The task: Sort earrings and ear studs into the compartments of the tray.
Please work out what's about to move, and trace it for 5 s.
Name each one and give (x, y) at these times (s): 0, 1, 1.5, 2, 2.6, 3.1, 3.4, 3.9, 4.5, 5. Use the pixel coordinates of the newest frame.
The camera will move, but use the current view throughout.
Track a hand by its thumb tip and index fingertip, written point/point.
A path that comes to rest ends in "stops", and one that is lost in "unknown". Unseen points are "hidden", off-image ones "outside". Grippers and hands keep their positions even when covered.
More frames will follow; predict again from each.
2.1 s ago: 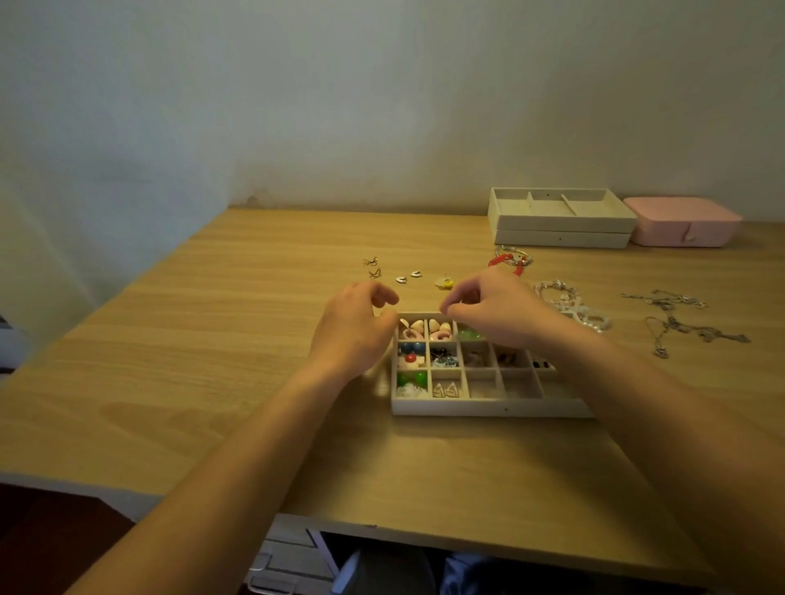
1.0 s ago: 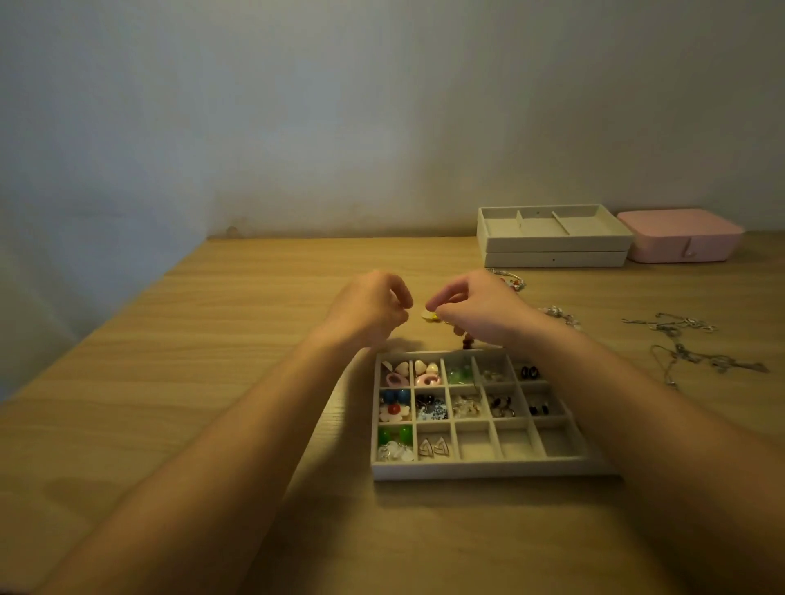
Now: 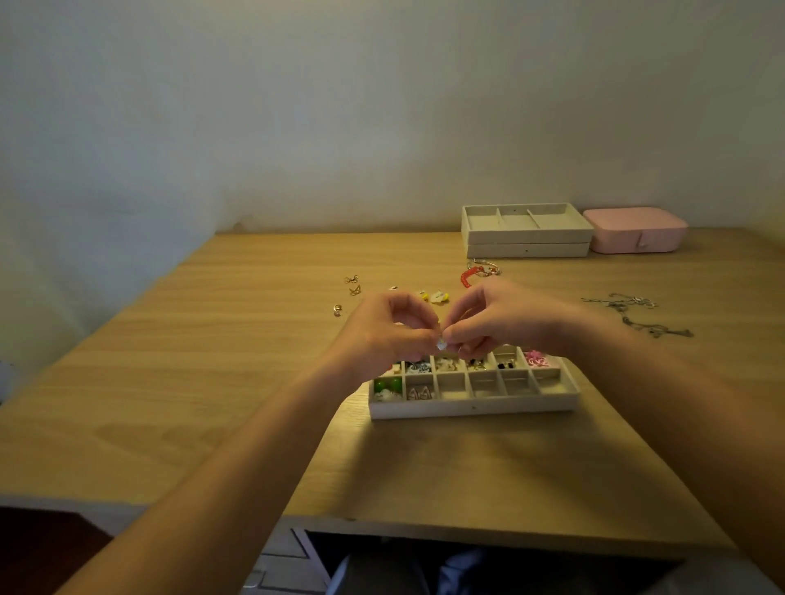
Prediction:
white heart earring: (442, 345) (445, 394) hidden hidden (446, 394) stops
white heart earring: (395, 288) (395, 288) (395, 288) (395, 288) (395, 288) (404, 286) (411, 284) (423, 281) (438, 303) (455, 384)
left hand: (440, 341)/(435, 326) (423, 352)/(436, 355) (420, 372)/(458, 385) (435, 374)/(460, 384) (391, 316)/(412, 325) (394, 289)/(406, 281) (392, 286)/(405, 292) (427, 289)/(420, 278) (439, 303)/(433, 290) (417, 353)/(440, 364)
right hand: (444, 340)/(440, 343) (439, 375)/(441, 379) (472, 378)/(437, 382) (470, 381)/(437, 387) (453, 327)/(431, 338) (439, 272)/(424, 277) (439, 272)/(425, 276) (428, 279)/(424, 277) (437, 303)/(435, 296) (447, 378)/(447, 376)

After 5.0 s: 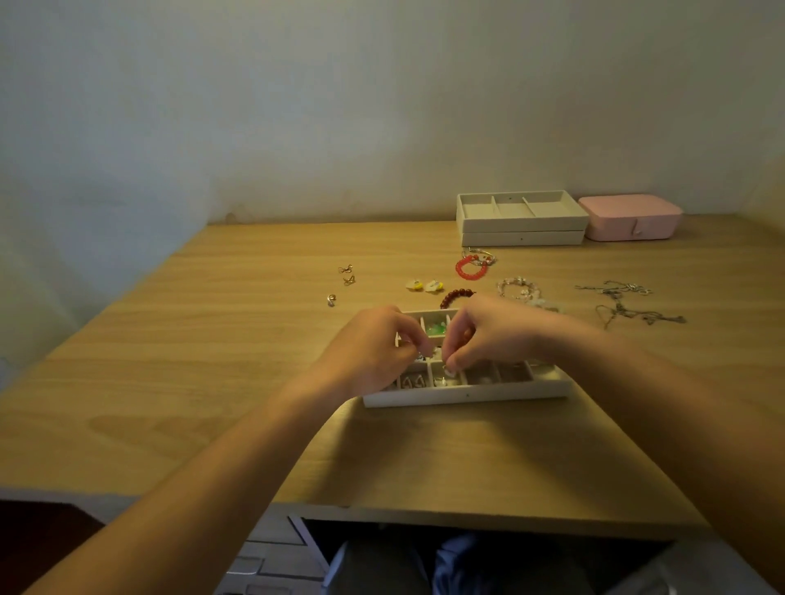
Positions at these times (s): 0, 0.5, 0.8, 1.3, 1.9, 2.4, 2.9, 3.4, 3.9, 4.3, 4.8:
gold hoop earring: (330, 301) (330, 301) (330, 301) (330, 301) (330, 301) (330, 301) (368, 293) (419, 284) (458, 287) (458, 284) (468, 329)
left hand: (411, 341)/(434, 353) (416, 357)/(443, 369) (410, 363)/(447, 370) (419, 362)/(453, 367) (395, 330)/(416, 337) (329, 297)/(339, 282) (376, 288)/(373, 290) (411, 284)/(417, 282) (458, 297)/(456, 295) (458, 289)/(461, 293) (459, 306)/(468, 312)
right hand: (441, 366)/(440, 364) (446, 370)/(445, 370) (451, 345)/(445, 356) (457, 369)/(447, 385) (421, 324)/(413, 336) (384, 279)/(372, 286) (379, 281)/(370, 281) (424, 290)/(420, 289) (455, 278)/(445, 272) (456, 271)/(453, 277) (454, 302)/(456, 306)

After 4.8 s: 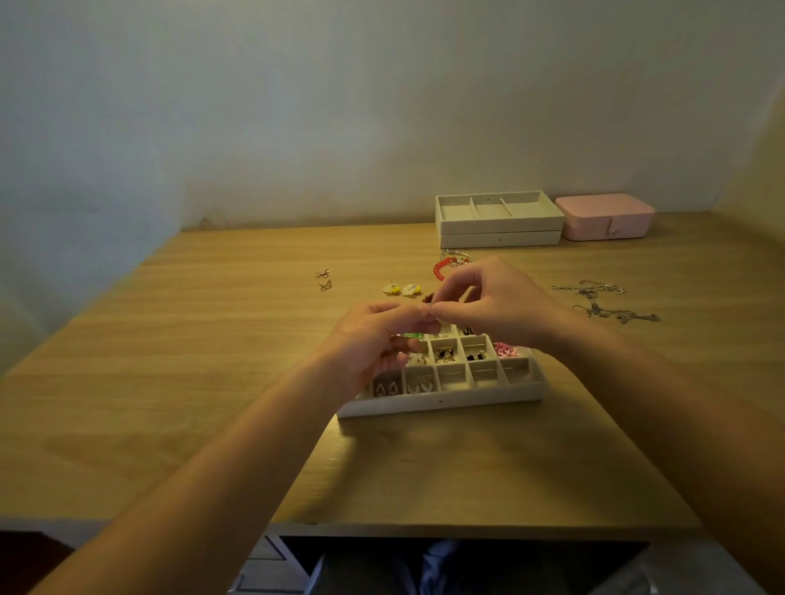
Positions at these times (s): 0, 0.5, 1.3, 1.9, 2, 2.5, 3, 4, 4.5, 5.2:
gold hoop earring: (439, 334) (450, 375) (450, 381) (459, 378) (459, 378) (455, 379) (456, 374) (451, 380) stops
gold hoop earring: (325, 286) (325, 286) (325, 286) (325, 286) (325, 286) (325, 286) (325, 286) (325, 286) (325, 286) (359, 283)
left hand: (430, 311)/(440, 316) (432, 329)/(431, 341) (436, 335)/(434, 349) (434, 362)/(461, 375) (434, 364)/(462, 376) (435, 363)/(457, 374) (447, 368)/(457, 368) (436, 346)/(436, 352) (332, 306)/(334, 304) (333, 279)/(337, 276)
right hand: (426, 306)/(428, 310) (445, 371)/(443, 371) (450, 375)/(443, 376) (460, 355)/(441, 365) (460, 358)/(441, 367) (463, 363)/(440, 372) (462, 359)/(444, 370) (460, 358)/(444, 372) (372, 289)/(361, 301) (358, 263)/(350, 269)

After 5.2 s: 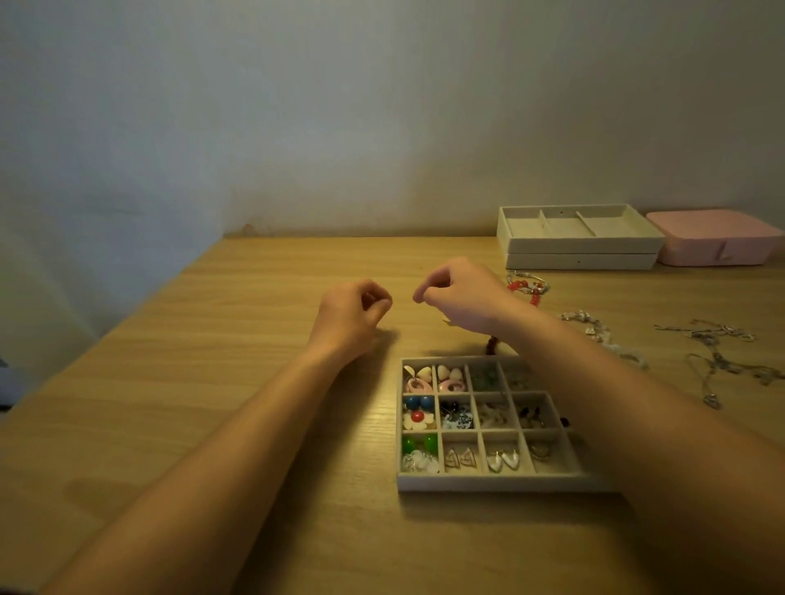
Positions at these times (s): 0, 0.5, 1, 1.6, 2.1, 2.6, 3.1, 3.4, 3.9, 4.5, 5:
gold hoop earring: (428, 318) (474, 322) (525, 364) (558, 376) (556, 417) (555, 457) (548, 461) stops
left hand: (387, 302)/(391, 299) (471, 337)/(471, 324) (516, 355)/(516, 352) (555, 380)/(544, 373) (541, 418)/(548, 402) (520, 393)/(521, 386) (518, 392)/(522, 389) (515, 392)/(522, 386) (513, 402)/(540, 412) (524, 434)/(556, 450) (447, 343)/(453, 333)
right hand: (420, 288)/(408, 294) (470, 323)/(465, 314) (515, 355)/(505, 349) (561, 377)/(537, 375) (546, 409)/(547, 414) (548, 441)/(548, 440) (539, 449)/(530, 450) (539, 448)/(529, 447) (544, 426)/(536, 432) (562, 438)/(541, 455) (518, 335)/(500, 341)

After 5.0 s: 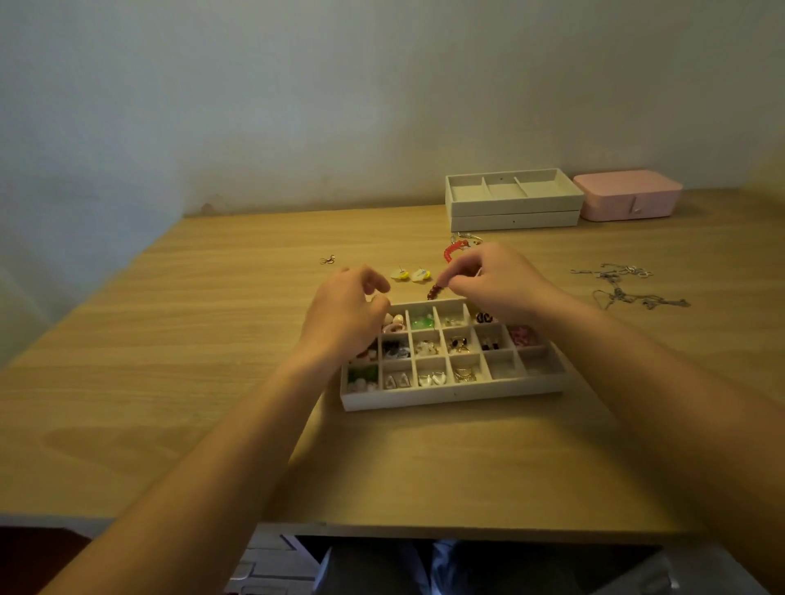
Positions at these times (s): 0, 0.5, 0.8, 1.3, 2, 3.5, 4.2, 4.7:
white compartment tray: (446, 353) (446, 353) (445, 352) (386, 345) (378, 342) stops
yellow bead flower earring: (421, 276) (421, 263) (422, 256) (423, 242) (432, 263) (421, 356) (432, 358) (432, 358)
left hand: (386, 290)/(392, 282) (393, 269)/(398, 263) (422, 300)/(429, 296) (365, 296)/(378, 290) (428, 263)/(422, 259) (417, 313)/(417, 318) (438, 345)/(429, 343) (405, 279)/(399, 289)
right hand: (446, 279)/(431, 285) (412, 269)/(406, 262) (414, 275)/(413, 273) (431, 236)/(423, 235) (443, 236)/(429, 253) (414, 358)/(410, 351) (428, 338)/(422, 341) (424, 296)/(419, 301)

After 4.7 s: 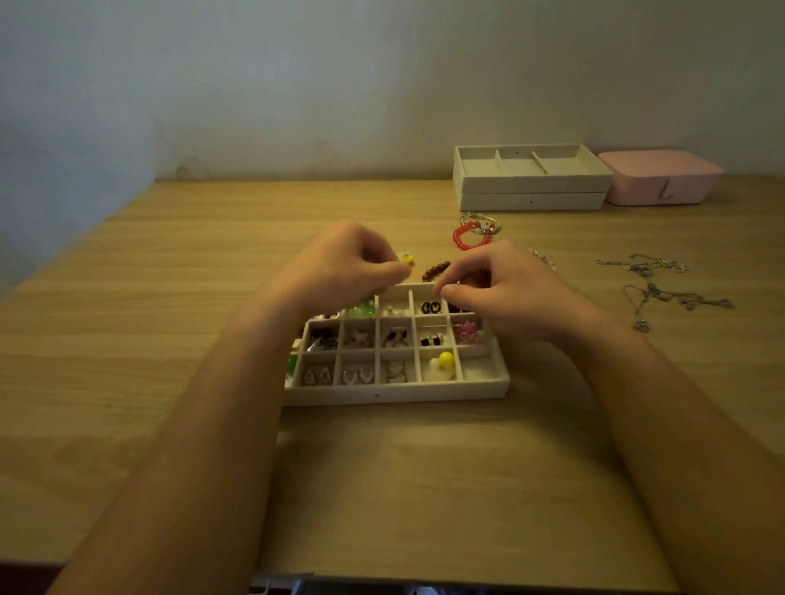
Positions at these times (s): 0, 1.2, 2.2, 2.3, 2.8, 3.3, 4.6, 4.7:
yellow bead flower earring: (406, 260) (414, 290) (430, 367) (431, 367) (431, 367) (431, 366) (441, 377) (441, 377)
small gold ear stud: (320, 237) (320, 237) (320, 237) (320, 237) (320, 237) (320, 237) (333, 245) (332, 250)
left hand: (414, 267)/(407, 279) (415, 284)/(415, 274) (445, 348)/(444, 348) (445, 350)/(441, 347) (434, 340)/(432, 344) (420, 343)/(442, 356) (327, 246)/(336, 239) (327, 249)/(335, 236)
right hand: (436, 288)/(430, 294) (419, 272)/(418, 261) (445, 353)/(433, 354) (447, 359)/(434, 356) (440, 341)/(431, 348) (441, 340)/(433, 350) (379, 211)/(364, 220) (384, 212)/(368, 221)

